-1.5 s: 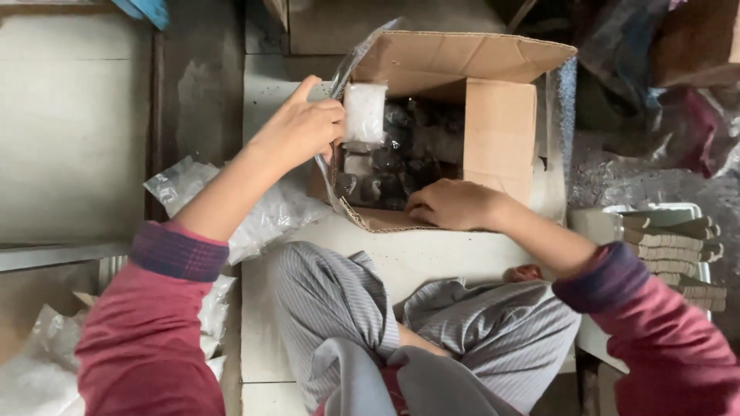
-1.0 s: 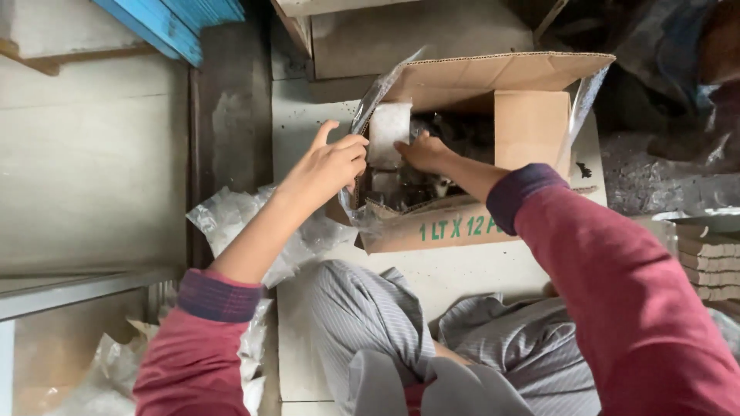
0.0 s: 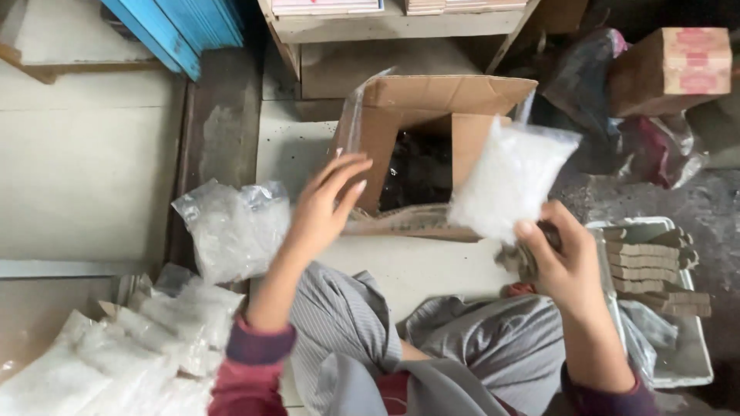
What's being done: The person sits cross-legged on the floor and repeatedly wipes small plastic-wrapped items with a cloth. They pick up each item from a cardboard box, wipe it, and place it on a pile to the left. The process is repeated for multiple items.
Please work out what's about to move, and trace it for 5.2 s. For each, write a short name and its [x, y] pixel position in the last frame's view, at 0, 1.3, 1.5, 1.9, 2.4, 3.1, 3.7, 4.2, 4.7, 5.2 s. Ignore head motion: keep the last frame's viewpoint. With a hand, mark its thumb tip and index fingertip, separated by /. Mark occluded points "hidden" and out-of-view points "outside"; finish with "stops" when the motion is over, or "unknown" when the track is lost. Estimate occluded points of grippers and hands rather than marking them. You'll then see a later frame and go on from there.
clear plastic packet of white granules: [511, 179] [423, 355] [418, 349] [431, 298] [427, 358] [462, 315] [396, 318] [419, 307] [398, 363] [411, 295]
beige wiping cloth: [526, 248] [436, 315] [452, 311] [429, 351] [459, 304] [519, 324] [449, 367] [408, 391] [426, 367] [400, 386]
left hand: [363, 186]/[374, 161] [401, 315]/[435, 292] [400, 312]/[436, 274] [408, 306]/[446, 272] [406, 325]/[457, 280] [404, 338]/[458, 324] [359, 283]/[414, 254] [372, 307]/[418, 257] [367, 322]/[412, 274] [352, 316]/[397, 269]
right hand: [524, 227]/[527, 229] [455, 320]/[450, 276] [462, 324]/[461, 279] [409, 367]/[402, 332] [463, 314]/[445, 285] [483, 319]/[501, 308] outside/[424, 382] outside/[358, 385] outside/[412, 322] outside/[360, 390]

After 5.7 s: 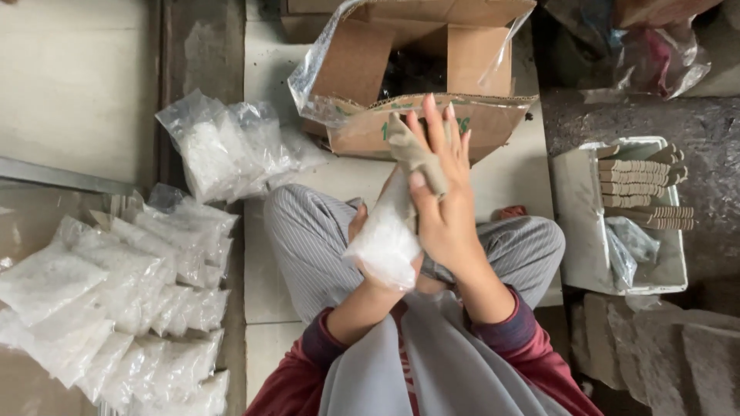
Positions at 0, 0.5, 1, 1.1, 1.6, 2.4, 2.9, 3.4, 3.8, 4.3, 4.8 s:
clear plastic packet of white granules: [387, 237] [388, 173] [387, 189] [402, 182] [400, 232] [410, 252] [417, 256] [427, 233] [421, 209] [437, 233] [432, 228]
beige wiping cloth: [414, 156] [399, 228] [461, 231] [430, 217] [475, 175] [508, 202] [476, 224] [507, 207] [451, 234] [479, 205] [463, 208]
left hand: [358, 186]/[401, 148] [348, 166]/[389, 134] [341, 173]/[381, 143] [348, 178]/[383, 149] [354, 211]/[398, 180] [375, 248]/[405, 210] [394, 293]/[437, 234] [407, 210]/[416, 213] [412, 194]/[420, 188] [426, 220]/[438, 225] [423, 210]/[436, 219]
right hand: [417, 177]/[402, 123] [384, 283]/[361, 257] [489, 245]/[465, 237] [430, 265]/[412, 240] [495, 147]/[468, 127] [454, 190]/[476, 185] [453, 204]/[462, 218] [502, 181]/[510, 182] [464, 223]/[475, 180] [470, 189]/[475, 171] [436, 207]/[451, 177]

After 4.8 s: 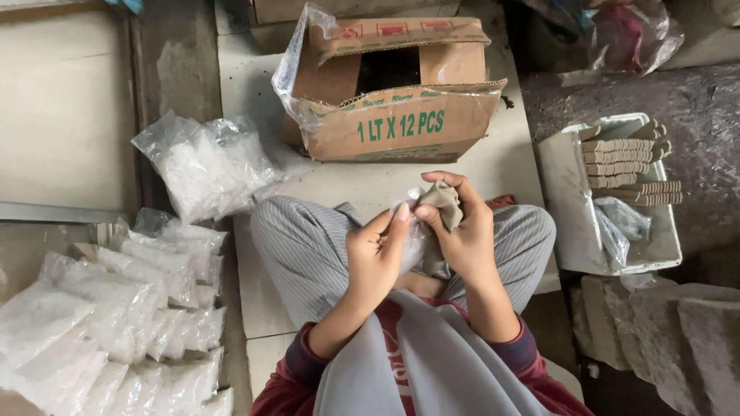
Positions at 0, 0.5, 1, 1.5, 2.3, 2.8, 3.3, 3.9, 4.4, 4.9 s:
clear plastic packet of white granules: [412, 231] [406, 232] [406, 235] [416, 241] [417, 254] [456, 256] [414, 244] [402, 268] [423, 229] [415, 274]
beige wiping cloth: [442, 208] [486, 218] [463, 224] [461, 222] [468, 204] [507, 203] [526, 288] [466, 224] [473, 228] [484, 254]
left hand: [401, 214]/[415, 221] [397, 210]/[402, 208] [403, 219]/[401, 218] [414, 230]/[417, 211] [425, 261]/[427, 244] [441, 295]/[435, 289] [421, 283]/[408, 294] [415, 258]/[402, 267] [431, 309]/[424, 259] [418, 284]/[404, 289]
right hand: [414, 209]/[427, 177] [468, 195]/[474, 186] [427, 212]/[428, 211] [438, 224]/[442, 233] [440, 215]/[434, 224] [473, 251]/[467, 258] [520, 241]/[497, 225] [429, 260]/[418, 237] [431, 240]/[432, 247] [467, 245]/[461, 260]

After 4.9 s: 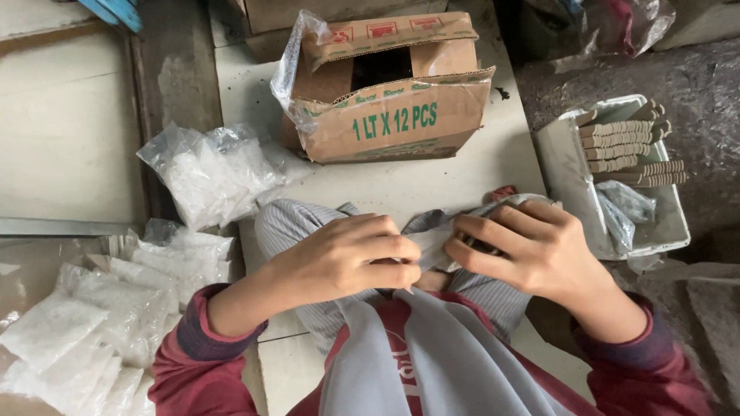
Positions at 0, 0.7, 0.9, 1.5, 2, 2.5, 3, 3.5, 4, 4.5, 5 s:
clear plastic packet of white granules: [414, 260] [407, 268] [395, 269] [397, 238] [389, 221] [411, 216] [424, 222] [421, 238] [430, 239] [420, 236] [429, 173]
beige wiping cloth: [480, 237] [446, 268] [440, 259] [440, 225] [437, 228] [435, 238] [443, 243] [461, 263] [486, 254] [490, 249] [411, 208]
left hand: [417, 269]/[403, 276] [410, 265]/[412, 267] [410, 254]/[415, 267] [407, 211]/[409, 224] [401, 219]/[396, 185] [421, 196]/[413, 219] [424, 193]/[417, 215] [425, 190]/[414, 214] [420, 205]/[423, 222] [410, 208]/[418, 214] [383, 191]/[409, 201]
right hand: [463, 229]/[459, 245] [425, 269]/[418, 250] [407, 263]/[412, 241] [412, 225]/[416, 209] [413, 222]/[415, 207] [424, 219]/[433, 210] [436, 231]/[448, 224] [440, 266]/[448, 255] [468, 255]/[467, 249] [480, 243]/[464, 235] [399, 226]/[393, 190]

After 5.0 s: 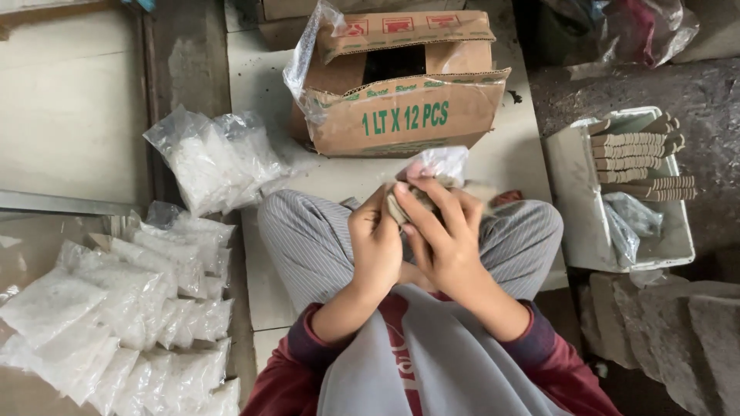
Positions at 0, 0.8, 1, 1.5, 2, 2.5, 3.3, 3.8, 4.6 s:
clear plastic packet of white granules: [437, 171] [405, 192] [404, 208] [398, 222] [370, 243] [366, 214] [355, 262] [363, 251] [357, 246]
beige wiping cloth: [416, 206] [432, 213] [436, 202] [419, 248] [406, 235] [381, 253] [380, 202] [407, 218] [415, 229]
left hand: [388, 187]/[414, 198] [374, 199]/[395, 178] [375, 200]/[399, 180] [370, 177]/[399, 176] [355, 208]/[385, 191] [327, 203]/[340, 192] [308, 230]/[344, 238] [300, 258]/[322, 257] [279, 224]/[308, 242]
right hand: [404, 223]/[399, 187] [417, 192]/[431, 190] [432, 173]/[433, 167] [409, 215]/[409, 201] [376, 215]/[376, 201] [365, 262]/[352, 264] [404, 214]/[387, 174] [418, 191]/[402, 192] [416, 212]/[409, 221]

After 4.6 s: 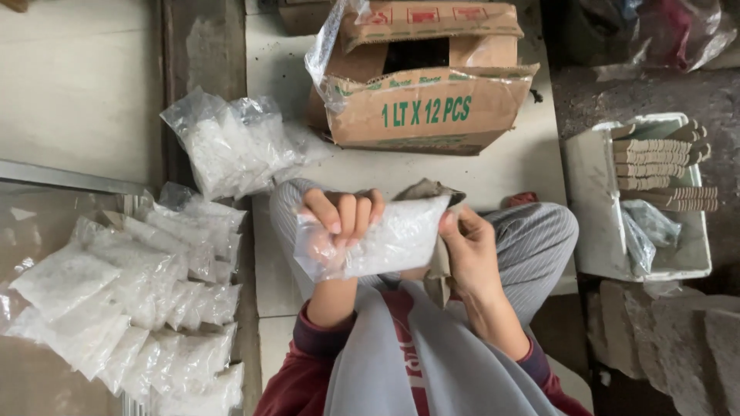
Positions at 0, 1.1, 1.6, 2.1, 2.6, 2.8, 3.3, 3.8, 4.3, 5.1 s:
clear plastic packet of white granules: [379, 239] [416, 208] [378, 206] [347, 198] [383, 229] [399, 228] [444, 216] [396, 219] [411, 170] [410, 188]
beige wiping cloth: [437, 225] [500, 189] [453, 192] [560, 177] [393, 176] [411, 163] [516, 195] [448, 148] [382, 190] [395, 175]
left hand: [303, 213]/[330, 232] [373, 227]/[414, 162] [343, 225]/[365, 162] [321, 232]/[333, 164] [363, 263]/[385, 190] [370, 272]/[409, 198] [361, 214]/[429, 168] [359, 177]/[397, 148] [354, 180]/[381, 141] [347, 181]/[408, 155]
right hand: [440, 208]/[431, 217] [508, 168]/[501, 194] [448, 213]/[454, 181] [570, 189]/[584, 163] [423, 195]/[385, 157] [442, 167]/[413, 148] [577, 215]/[530, 201] [439, 199]/[453, 134] [386, 241]/[389, 198] [378, 213]/[368, 186]

